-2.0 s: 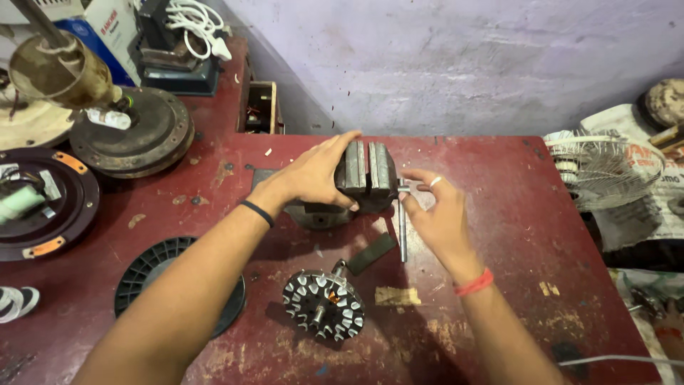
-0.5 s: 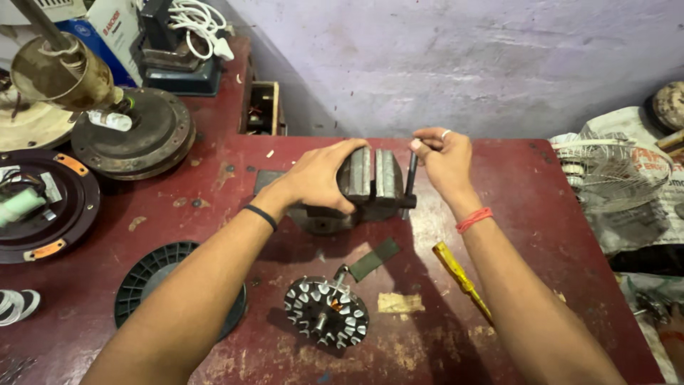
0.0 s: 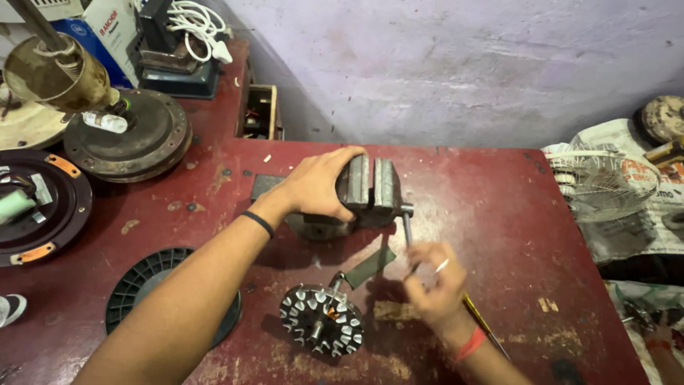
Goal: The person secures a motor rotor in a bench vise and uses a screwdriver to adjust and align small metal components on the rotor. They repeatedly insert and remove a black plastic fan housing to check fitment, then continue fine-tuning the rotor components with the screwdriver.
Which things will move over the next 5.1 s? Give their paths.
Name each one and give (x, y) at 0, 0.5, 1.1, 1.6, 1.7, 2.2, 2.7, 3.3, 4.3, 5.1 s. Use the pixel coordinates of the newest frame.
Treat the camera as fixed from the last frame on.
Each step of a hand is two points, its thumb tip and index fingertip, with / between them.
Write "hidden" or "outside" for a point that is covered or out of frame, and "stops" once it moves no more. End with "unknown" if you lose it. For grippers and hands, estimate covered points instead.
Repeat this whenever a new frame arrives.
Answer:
slotted motor rotor with shaft: (322, 319) (322, 319) (322, 319) (322, 319) (322, 319) (322, 319) (322, 319) (322, 319) (321, 321) (372, 286)
yellow screwdriver: (477, 314) (468, 296) (485, 202) (450, 186) (452, 181) (485, 218) (511, 236) (447, 211) (421, 225) (421, 225)
left hand: (350, 217)/(362, 150) (356, 220)/(364, 148) (357, 222)/(363, 150) (357, 222)/(364, 152) (356, 222)/(363, 152) (357, 222)/(363, 151) (371, 196)/(365, 154) (364, 159)/(363, 153) (351, 170)/(357, 157) (366, 244)/(348, 275)
right hand: (417, 270)/(413, 258) (483, 323)/(488, 311) (429, 195)/(433, 188) (416, 183)/(418, 179) (417, 182)/(418, 179) (451, 234)/(452, 230) (471, 241)/(477, 242) (444, 240)/(448, 237) (338, 327)/(345, 314) (382, 303)/(386, 284)

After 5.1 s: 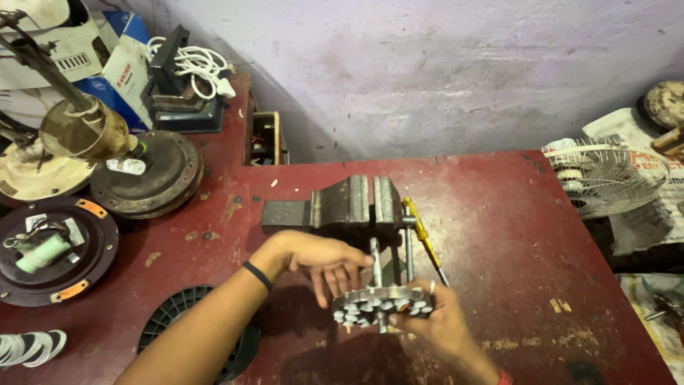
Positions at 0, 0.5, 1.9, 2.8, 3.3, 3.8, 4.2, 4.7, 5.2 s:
slotted motor rotor with shaft: (381, 303) (377, 291) (377, 250) stops
yellow screwdriver: (425, 240) (425, 240) (425, 240) (425, 240) (425, 240) (424, 249) (517, 311) stops
left hand: (371, 261)/(357, 292) (385, 261)/(393, 282) (362, 235)/(379, 254) (358, 238)/(386, 254) (357, 239)/(380, 256) stops
right hand: (392, 319)/(395, 299) (390, 304)/(390, 287) (416, 292)/(424, 272) (423, 267)/(422, 247) (411, 168)/(415, 162) (422, 214)/(418, 197) (458, 219)/(456, 208) (401, 190)/(399, 173) (413, 197)/(408, 192)

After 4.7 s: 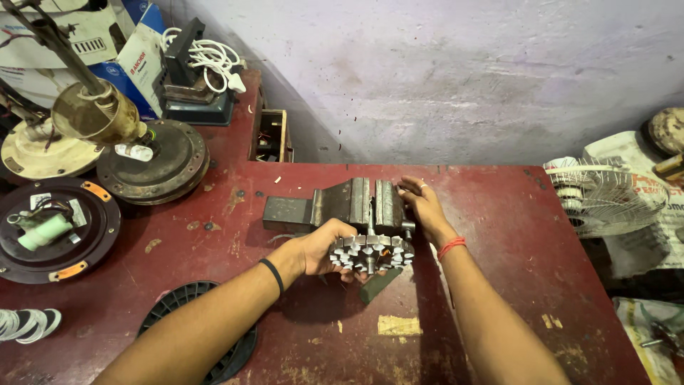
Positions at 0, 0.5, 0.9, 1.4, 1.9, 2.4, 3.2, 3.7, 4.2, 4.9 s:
left hand: (357, 237)/(377, 257) (357, 237)/(374, 257) (361, 238)/(370, 259) (349, 224)/(372, 232) (323, 242)/(382, 234) (334, 238)/(379, 233) stops
right hand: (402, 194)/(401, 177) (414, 202)/(409, 196) (422, 219)/(420, 203) (391, 251)/(396, 227) (393, 257)/(395, 234) (426, 298)/(434, 266) (435, 210)/(437, 198) (408, 181)/(413, 166) (423, 220)/(422, 207) (411, 302)/(409, 282)

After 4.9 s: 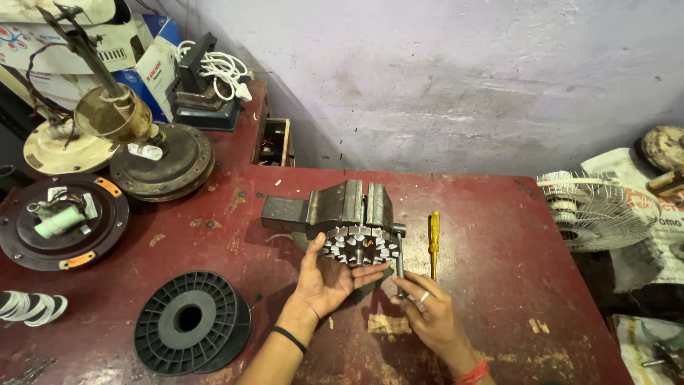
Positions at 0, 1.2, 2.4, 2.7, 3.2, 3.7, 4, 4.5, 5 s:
left hand: (320, 231)/(365, 231) (322, 229)/(367, 228) (323, 233)/(371, 231) (323, 231)/(369, 230) (321, 233)/(343, 247) (343, 175)/(331, 167) (348, 174)/(337, 192) stops
right hand: (396, 300)/(395, 280) (409, 223)/(403, 217) (412, 219)/(398, 194) (414, 218)/(394, 202) (408, 228)/(393, 212) (393, 199)/(388, 183) (389, 217)/(392, 177) (398, 201)/(388, 195) (387, 207)/(381, 186)

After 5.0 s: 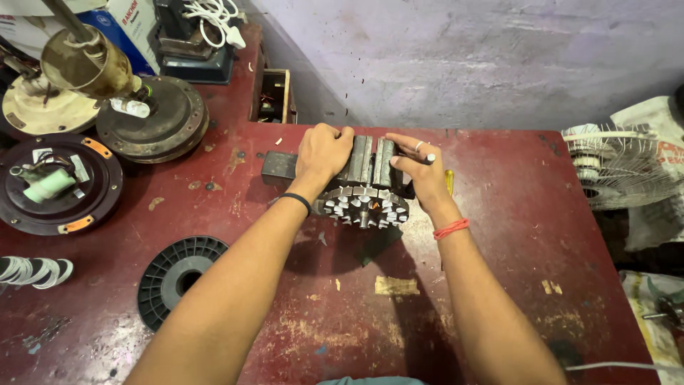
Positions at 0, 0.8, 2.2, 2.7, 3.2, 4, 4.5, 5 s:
thin copper wire: hidden hidden hidden hidden (394, 229) (368, 277) (375, 224) (388, 297)
left hand: (348, 127)/(337, 150) (349, 132)/(339, 151) (350, 129)/(340, 146) (342, 131)/(340, 130) (382, 236)/(380, 222) (370, 254)/(376, 234) (365, 223)/(365, 211) (233, 329)/(218, 265)
right hand: (396, 161)/(389, 139) (410, 134)/(396, 144) (405, 136)/(395, 143) (402, 156)/(399, 164) (410, 226)/(404, 220) (368, 298)/(365, 289) (387, 216)/(381, 220) (397, 290)/(391, 297)

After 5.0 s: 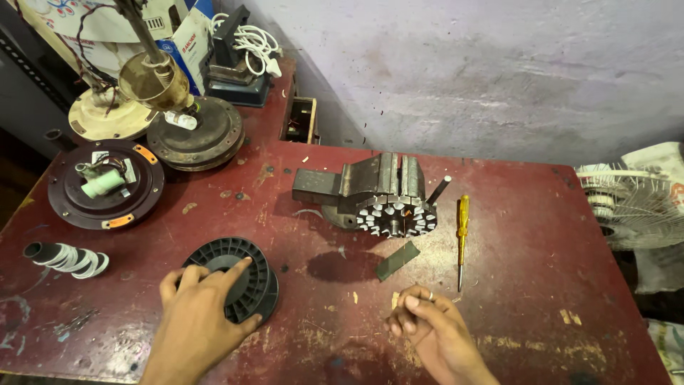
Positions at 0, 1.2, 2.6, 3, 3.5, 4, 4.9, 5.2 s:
black plastic wire spool: (229, 281) (191, 282) (210, 276) stops
thin copper wire: (400, 306) (397, 312) (409, 201) (407, 196) (413, 208) (403, 221) (388, 280) (384, 300)
left hand: (253, 325)/(244, 264) (228, 275)/(180, 243) (392, 230)/(392, 205) (389, 225)/(398, 196) (389, 218)/(395, 190) (386, 219)/(392, 197) (393, 219)/(391, 199) (395, 225)/(395, 194)
right hand: (409, 300)/(403, 306) (407, 316)/(397, 316) (419, 207)/(415, 205) (416, 200)/(412, 201) (421, 214)/(419, 209) (406, 225)/(408, 237) (388, 291)/(393, 301) (386, 309)/(390, 316)

